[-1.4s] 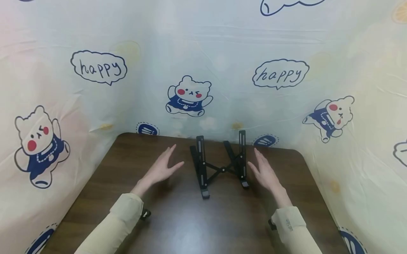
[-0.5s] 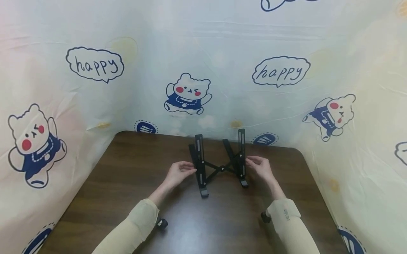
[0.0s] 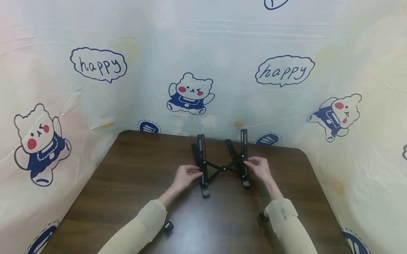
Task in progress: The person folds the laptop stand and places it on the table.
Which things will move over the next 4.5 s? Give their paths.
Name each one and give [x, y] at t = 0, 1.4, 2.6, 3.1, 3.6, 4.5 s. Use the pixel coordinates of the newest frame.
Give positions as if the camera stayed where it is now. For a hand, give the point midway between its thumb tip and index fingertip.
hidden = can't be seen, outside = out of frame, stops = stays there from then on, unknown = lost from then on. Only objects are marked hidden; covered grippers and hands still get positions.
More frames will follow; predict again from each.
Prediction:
black folding laptop stand: [224, 169] [218, 170] [216, 167] [216, 167] [217, 165] [213, 161]
right hand: [240, 161] [235, 171] [231, 170] [230, 170] [228, 170] [222, 169]

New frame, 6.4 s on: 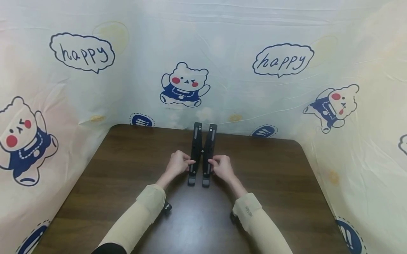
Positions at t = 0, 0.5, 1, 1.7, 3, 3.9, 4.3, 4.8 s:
left hand: [187, 162] [187, 162] [187, 163] [183, 152] [183, 153] [184, 169] [183, 166] [182, 163]
right hand: [203, 162] [197, 161] [195, 161] [201, 154] [202, 136] [203, 137] [204, 137] [206, 139]

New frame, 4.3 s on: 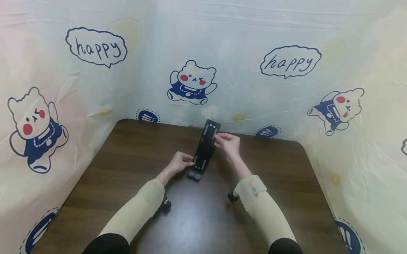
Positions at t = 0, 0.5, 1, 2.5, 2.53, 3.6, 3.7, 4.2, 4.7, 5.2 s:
black folding laptop stand: [205, 149] [205, 148] [208, 149] [208, 151] [208, 151] [210, 152] [210, 151] [212, 152] stops
left hand: [188, 162] [187, 159] [188, 156] [177, 158] [177, 158] [180, 151] [181, 151] [182, 147] [181, 149] [187, 161]
right hand: [210, 135] [211, 137] [213, 141] [221, 137] [221, 137] [223, 140] [222, 141] [221, 143] [225, 150] [230, 168]

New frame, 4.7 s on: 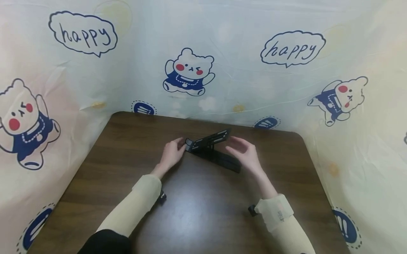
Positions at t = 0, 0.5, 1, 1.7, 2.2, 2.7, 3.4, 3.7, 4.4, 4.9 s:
left hand: [179, 143] [185, 155] [187, 155] [189, 152] [191, 149] [192, 150] [195, 154] [200, 164] unknown
right hand: [223, 143] [228, 161] [227, 165] [225, 170] [222, 174] [217, 175] [214, 175] [213, 172] [208, 173] [209, 173]

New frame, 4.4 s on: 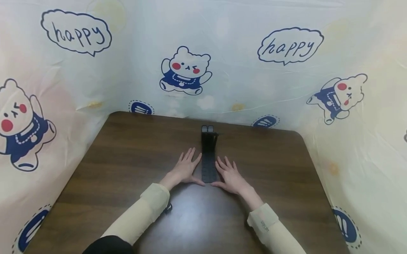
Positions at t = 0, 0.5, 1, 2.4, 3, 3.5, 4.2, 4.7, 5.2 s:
right hand: [206, 172] [207, 173] [218, 137] [220, 126] [218, 117] [216, 114] [217, 115] [211, 123] [210, 130]

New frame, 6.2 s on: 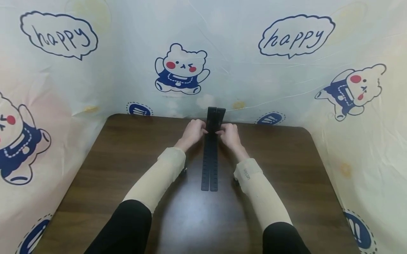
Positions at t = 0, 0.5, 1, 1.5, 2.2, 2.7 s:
left hand: [199, 129] [202, 130] [201, 124] [202, 125] [200, 137] [198, 150]
right hand: [212, 130] [211, 132] [213, 126] [212, 125] [213, 138] [210, 150]

